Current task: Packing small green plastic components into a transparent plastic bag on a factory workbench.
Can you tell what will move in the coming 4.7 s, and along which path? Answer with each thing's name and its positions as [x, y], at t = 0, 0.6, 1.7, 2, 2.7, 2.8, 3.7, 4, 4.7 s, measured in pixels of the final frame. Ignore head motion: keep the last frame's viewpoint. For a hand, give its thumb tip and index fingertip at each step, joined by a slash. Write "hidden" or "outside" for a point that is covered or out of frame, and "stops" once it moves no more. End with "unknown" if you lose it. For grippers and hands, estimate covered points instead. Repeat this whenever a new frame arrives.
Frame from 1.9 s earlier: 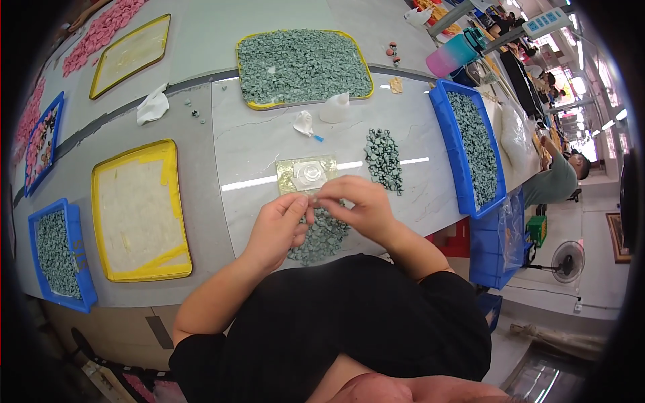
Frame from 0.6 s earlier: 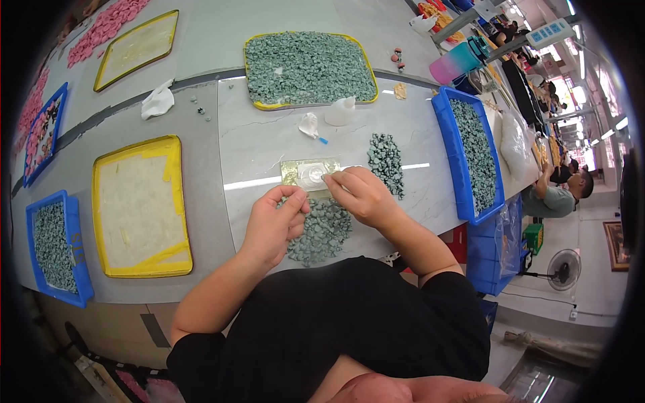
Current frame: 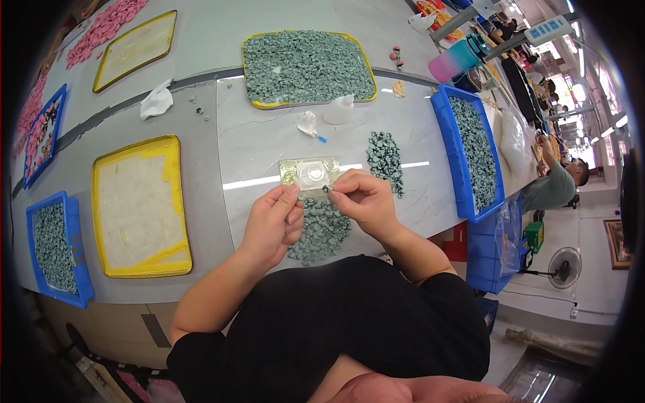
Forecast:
handful of small green plastic parts: hidden hidden hidden [268, 226] [255, 211] [253, 208] hidden hidden [357, 309]
small dark green plastic part: [326, 188] [311, 206] [294, 211] [294, 216] hidden hidden hidden hidden hidden
left hand: [293, 187]/[296, 203] [295, 192]/[291, 218] [282, 195]/[285, 226] [282, 203]/[289, 228] [260, 183]/[269, 209] [252, 175]/[261, 198] [328, 265]/[345, 256] [348, 283]/[362, 275] [373, 302]/[370, 297]
right hand: [332, 199]/[332, 191] [323, 217]/[318, 208] [304, 222]/[302, 215] [302, 226]/[299, 220] [319, 215]/[316, 206] [325, 224]/[320, 217] [514, 390]/[516, 388] [514, 395]/[512, 395] outside

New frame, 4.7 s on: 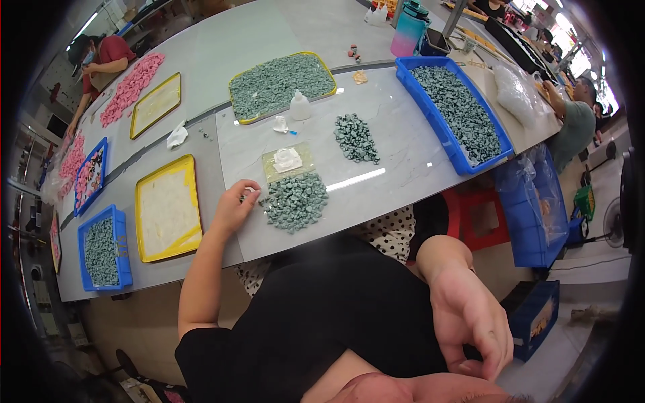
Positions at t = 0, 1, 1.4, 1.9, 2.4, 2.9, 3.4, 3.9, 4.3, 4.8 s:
handful of small green plastic parts: [242, 197] [225, 247] [235, 261] [246, 267] [228, 260] [153, 232] [173, 204] [210, 184] [243, 169] [215, 142]
left hand: [259, 194]/[256, 190] [217, 231]/[218, 228] [223, 246]/[231, 244] [234, 254]/[243, 252] [218, 245]/[218, 247] [148, 222]/[150, 217] [173, 190]/[180, 182] [238, 155]/[245, 158] [235, 153]/[241, 151] [217, 129]/[224, 124]
right hand: [465, 373]/[463, 372] outside outside outside outside [131, 401]/[122, 395] [149, 339]/[134, 332] [525, 210]/[525, 207] [507, 207]/[503, 201] [343, 204]/[332, 186]

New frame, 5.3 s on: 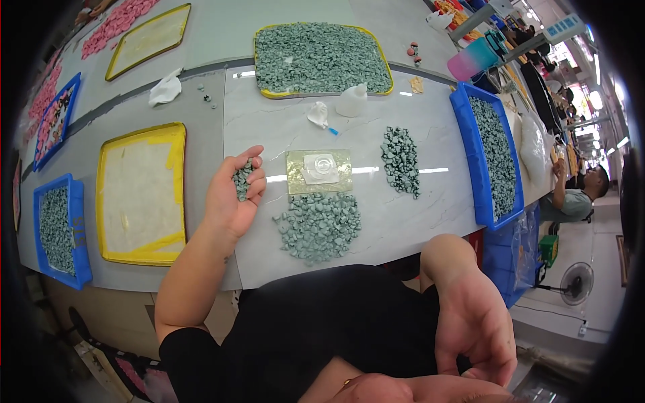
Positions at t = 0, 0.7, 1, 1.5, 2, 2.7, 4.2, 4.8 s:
handful of small green plastic parts: [242, 179] [254, 177] [253, 178] [255, 184] [256, 183] [255, 186] [254, 189] [293, 213]
left hand: [247, 160]/[260, 149] [255, 150]/[266, 147] [257, 152]/[265, 146] [261, 152]/[267, 144] [259, 152]/[267, 149] [263, 155]/[266, 148] [258, 151]/[268, 161] [295, 170]/[304, 183]
right hand: [454, 389]/[465, 376] [480, 366]/[481, 376] [477, 364]/[473, 372] [476, 367]/[477, 376] [479, 369]/[485, 384] [483, 369]/[477, 378] [538, 353]/[537, 349] [535, 142]/[543, 120]

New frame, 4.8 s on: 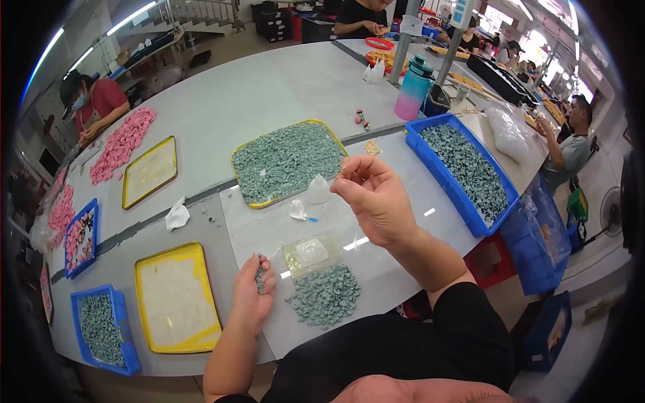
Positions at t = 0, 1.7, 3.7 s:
right hand: [341, 186]/[346, 166] [367, 204]/[387, 187] [385, 196]/[358, 196]

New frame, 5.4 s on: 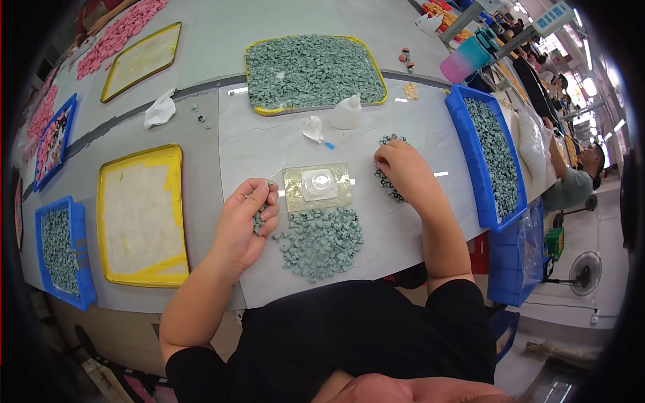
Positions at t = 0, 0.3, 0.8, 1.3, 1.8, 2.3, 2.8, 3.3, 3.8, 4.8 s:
handful of small green plastic parts: [258, 219] [261, 213] [267, 216] [274, 230] [271, 230] [273, 225] [273, 229] [265, 229] [263, 230] [268, 235]
small dark green plastic part: hidden [382, 151] [361, 158] [366, 159] [359, 161] [342, 171] [329, 172] [318, 175] [316, 176] [315, 185]
left hand: [265, 184]/[270, 189] [262, 182]/[270, 192] [269, 183]/[277, 193] [283, 195]/[291, 202] [281, 196]/[288, 200] [278, 194]/[289, 199] [280, 199]/[282, 216] [273, 198]/[278, 207] [271, 198]/[277, 207] [273, 206]/[277, 222]
right hand: [385, 163]/[383, 157] [386, 156]/[387, 151] [371, 160]/[365, 153] [365, 166]/[357, 150] [371, 165]/[356, 154] [355, 179]/[350, 171] [347, 185]/[337, 170] [341, 189]/[325, 173] [341, 192]/[324, 175] [324, 193]/[320, 186]

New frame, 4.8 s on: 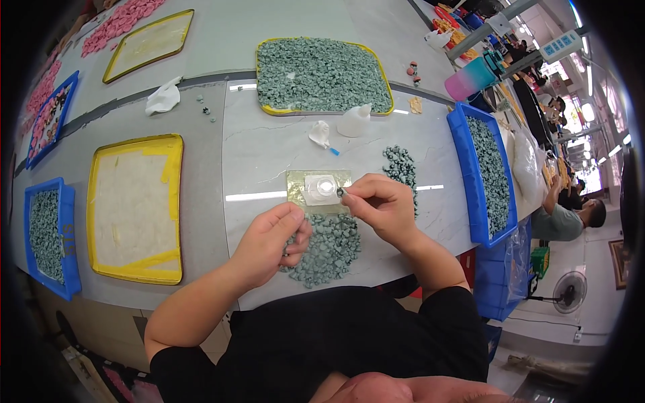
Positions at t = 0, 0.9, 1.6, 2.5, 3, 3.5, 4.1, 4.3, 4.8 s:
handful of small green plastic parts: [290, 241] [301, 248] [283, 244] [288, 242] hidden hidden [287, 217] hidden hidden
small dark green plastic part: [341, 192] [319, 220] [310, 228] hidden hidden hidden hidden hidden hidden
small dark green plastic part: hidden hidden hidden [370, 177] hidden hidden [349, 184] [345, 184] [343, 190]
left hand: [298, 210]/[300, 227] [307, 215]/[306, 241] [301, 228]/[303, 245] [296, 215]/[306, 215] [330, 213]/[333, 213] [339, 215]/[339, 217] [306, 203]/[309, 205] [302, 202]/[305, 209] [299, 204]/[303, 218]
right hand: [349, 202]/[346, 195] [332, 236]/[328, 221] [318, 238]/[313, 230] [374, 185]/[369, 175] [385, 197]/[379, 188] [396, 204]/[393, 197] [367, 202]/[358, 185] [364, 204]/[355, 186] [351, 199]/[350, 189]

